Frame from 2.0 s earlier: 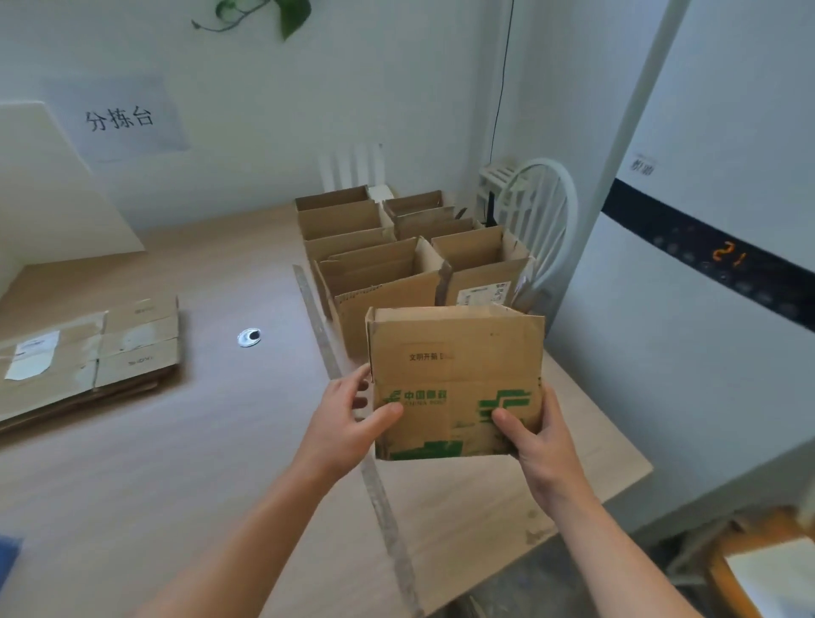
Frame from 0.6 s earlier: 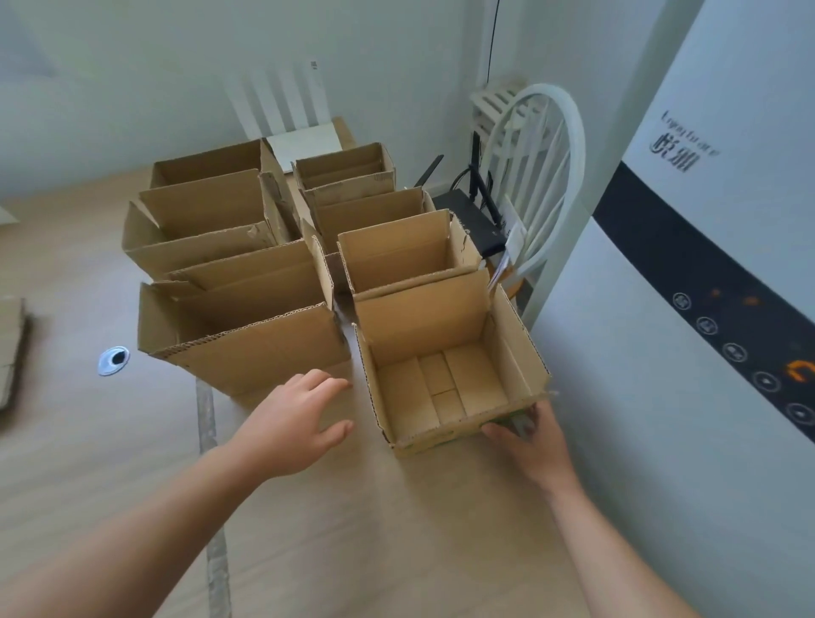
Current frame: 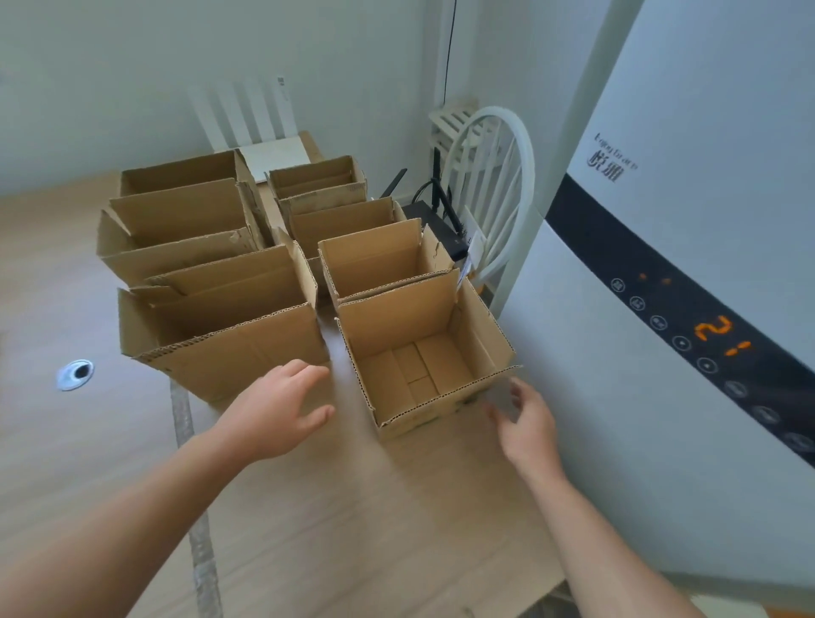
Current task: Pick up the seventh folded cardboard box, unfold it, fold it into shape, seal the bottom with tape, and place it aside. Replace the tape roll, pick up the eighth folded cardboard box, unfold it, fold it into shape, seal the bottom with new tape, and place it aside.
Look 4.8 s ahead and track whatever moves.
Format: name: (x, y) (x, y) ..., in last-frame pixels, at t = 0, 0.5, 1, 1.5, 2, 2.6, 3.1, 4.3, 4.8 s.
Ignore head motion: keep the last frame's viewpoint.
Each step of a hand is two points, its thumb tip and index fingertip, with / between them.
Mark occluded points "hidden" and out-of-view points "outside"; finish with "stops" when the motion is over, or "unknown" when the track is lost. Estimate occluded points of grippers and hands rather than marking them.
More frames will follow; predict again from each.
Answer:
cardboard box with white shipping label: outside outside outside outside outside outside outside (22, 593) (31, 595)
left hand: (333, 403)/(329, 366) (236, 490)/(236, 456) outside outside outside outside outside outside outside
right hand: (485, 404)/(503, 383) (383, 507)/(401, 486) outside outside outside outside outside outside outside

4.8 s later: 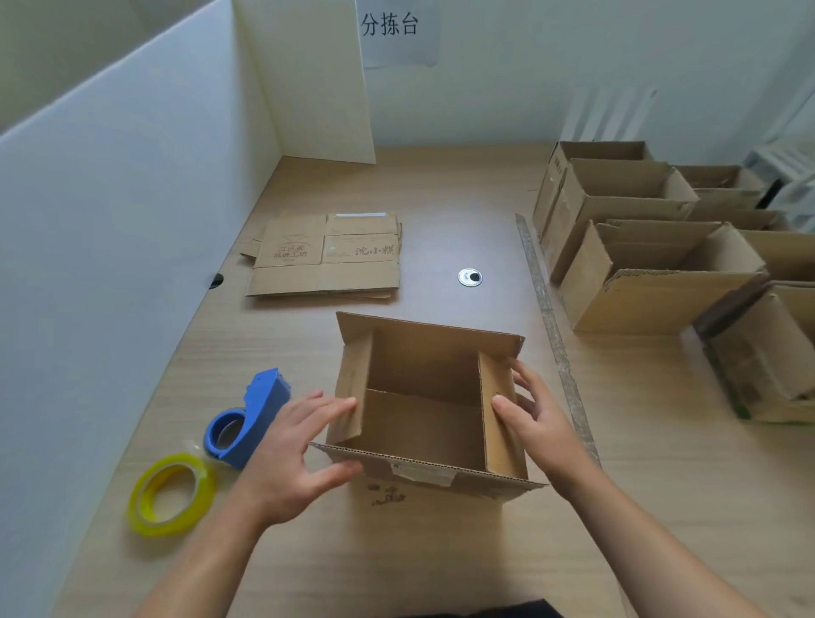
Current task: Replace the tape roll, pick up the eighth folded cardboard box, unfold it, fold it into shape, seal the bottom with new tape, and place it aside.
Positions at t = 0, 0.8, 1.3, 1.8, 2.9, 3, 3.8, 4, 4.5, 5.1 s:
cardboard box with white shipping label: (429, 410) (434, 418) (464, 416) (397, 465) (390, 454) (390, 454) (393, 452) (395, 449) (406, 449) (410, 453)
blue tape dispenser: (248, 419) (248, 419) (248, 419) (248, 419) (245, 403) (246, 402) (290, 400) (313, 416) (366, 422) (396, 424)
left hand: (362, 465)/(356, 399) (370, 410)/(345, 358) (408, 399)/(388, 362) (338, 469)/(320, 433) (269, 417)/(252, 376) (267, 418)/(251, 377) (290, 424)/(296, 370) (305, 448)/(326, 398) (350, 446)/(378, 428) (371, 443)/(403, 394)
right hand: (492, 397)/(502, 355) (494, 384)/(497, 373) (527, 379)/(525, 361) (449, 442)/(447, 416) (390, 454)/(390, 430) (390, 452)/(390, 429) (383, 454)/(388, 430) (398, 427)/(394, 399) (400, 436)/(392, 412) (426, 419)/(424, 429)

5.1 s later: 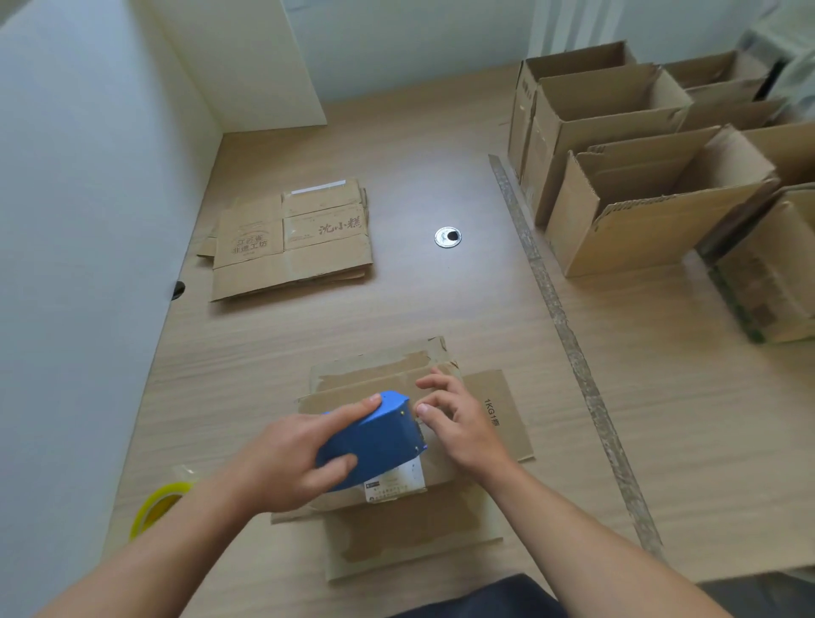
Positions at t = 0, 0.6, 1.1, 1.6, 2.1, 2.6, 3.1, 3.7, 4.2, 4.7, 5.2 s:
cardboard box with white shipping label: (397, 446) (397, 446) (397, 446) (397, 446) (406, 452) (388, 459) (376, 462) (367, 462) (368, 462) (391, 452) (395, 445)
blue tape dispenser: (369, 442) (369, 442) (382, 440) (386, 434) (380, 440) (342, 445) (231, 471) (162, 495) (192, 489) (236, 491) (220, 515)
left hand: (354, 454)/(381, 394) (371, 433)/(405, 387) (384, 429)/(421, 391) (390, 423)/(424, 390) (384, 431)/(420, 391) (348, 437)/(390, 394) (241, 466)/(294, 426) (175, 491)/(231, 456) (210, 485)/(255, 450) (254, 486)/(297, 447) (231, 514)/(275, 467)
right hand: (415, 409)/(413, 422) (453, 398)/(453, 394) (519, 407)/(518, 414) (483, 418)/(486, 434) (453, 393)/(462, 374) (449, 398)/(454, 375) (438, 399)/(449, 374) (439, 401)/(447, 378) (440, 400)/(447, 380) (443, 388)/(468, 357) (391, 424)/(404, 379)

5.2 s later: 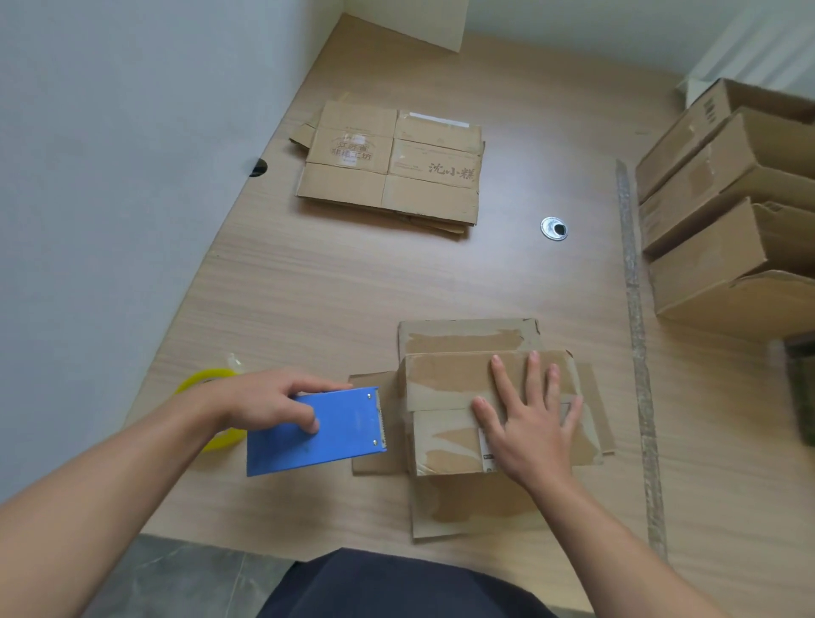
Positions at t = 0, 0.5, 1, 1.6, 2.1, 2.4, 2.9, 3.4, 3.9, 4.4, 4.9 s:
cardboard box with white shipping label: (486, 420) (485, 418) (493, 418) (498, 412) (507, 378) (492, 367) (485, 359) (498, 364) stops
blue tape dispenser: (317, 429) (348, 421) (376, 428) (335, 386) (346, 392) (354, 390) (369, 392) (395, 402) (428, 410) (459, 432) (471, 449)
left hand: (313, 428)/(358, 397) (358, 415)/(388, 389) (381, 402)/(383, 396) (332, 379)/(341, 322) (342, 391)/(348, 330) (350, 395)/(360, 331) (366, 420)/(377, 350) (395, 426)/(414, 383) (415, 439)/(451, 394) (439, 457)/(486, 404) (452, 457)/(498, 405)
right hand: (478, 397)/(499, 357) (477, 397)/(496, 357) (477, 393)/(497, 353) (416, 414)/(443, 357) (444, 423)/(447, 374) (470, 424)/(441, 383) (494, 444)/(453, 403) (476, 406)/(468, 359) (483, 396)/(474, 396) (509, 405)/(518, 419) (526, 421)/(535, 440)

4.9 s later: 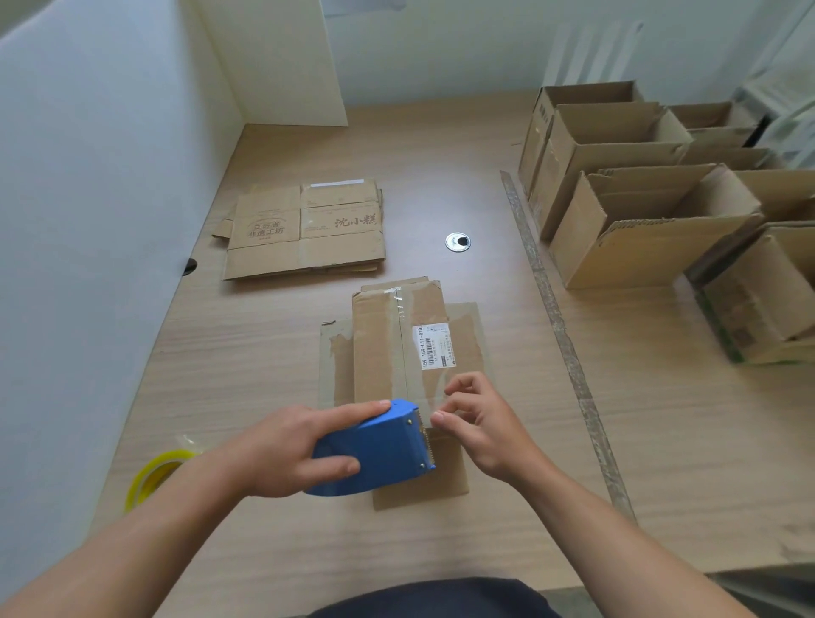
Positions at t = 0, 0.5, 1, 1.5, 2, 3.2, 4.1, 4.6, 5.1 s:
cardboard box with white shipping label: (404, 370) (404, 370) (404, 370) (404, 370) (404, 370) (388, 365) (382, 362) (395, 359) (401, 358)
blue tape dispenser: (369, 449) (307, 453) (312, 455) (312, 455) (312, 455) (270, 461) (310, 436) (303, 427) (269, 456)
left hand: (355, 461)/(385, 403) (315, 449)/(350, 407) (323, 449)/(357, 422) (325, 448)/(357, 419) (324, 449)/(355, 416) (281, 454)/(314, 409) (309, 419)/(333, 389) (300, 416)/(309, 370) (266, 440)/(263, 391)
right hand: (433, 413)/(439, 426) (479, 411)/(488, 428) (469, 424)/(476, 441) (463, 427)/(468, 448) (457, 425)/(463, 426) (407, 427)/(395, 397) (393, 423)/(387, 397) (375, 412)/(368, 374) (352, 410)/(364, 371)

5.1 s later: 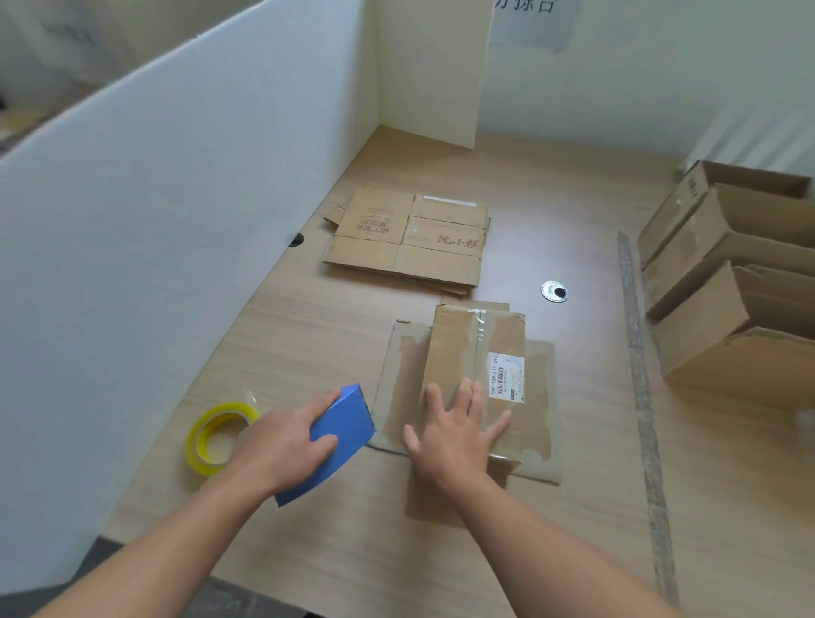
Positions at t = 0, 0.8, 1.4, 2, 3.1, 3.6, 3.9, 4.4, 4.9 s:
cardboard box with white shipping label: (474, 392) (463, 441) (472, 439) (424, 410) (422, 392) stops
blue tape dispenser: (325, 442) (326, 401) (325, 392) (311, 384) (320, 390) (333, 411) (345, 434) (330, 438) (335, 438)
left hand: (328, 427)/(336, 378) (325, 388)/(341, 343) (326, 379)/(343, 335) (311, 388)/(326, 340) (313, 418)/(339, 398) (320, 434)/(352, 398) (325, 456)/(366, 407) (311, 452)/(352, 406) (314, 454)/(359, 414)
right hand: (409, 426)/(431, 391) (424, 439)/(444, 393) (392, 419)/(438, 386) (420, 486)/(403, 427) (383, 408)/(370, 390) (397, 403)/(390, 411) (415, 422)/(405, 434) (456, 440)/(445, 453) (458, 441)/(447, 453)

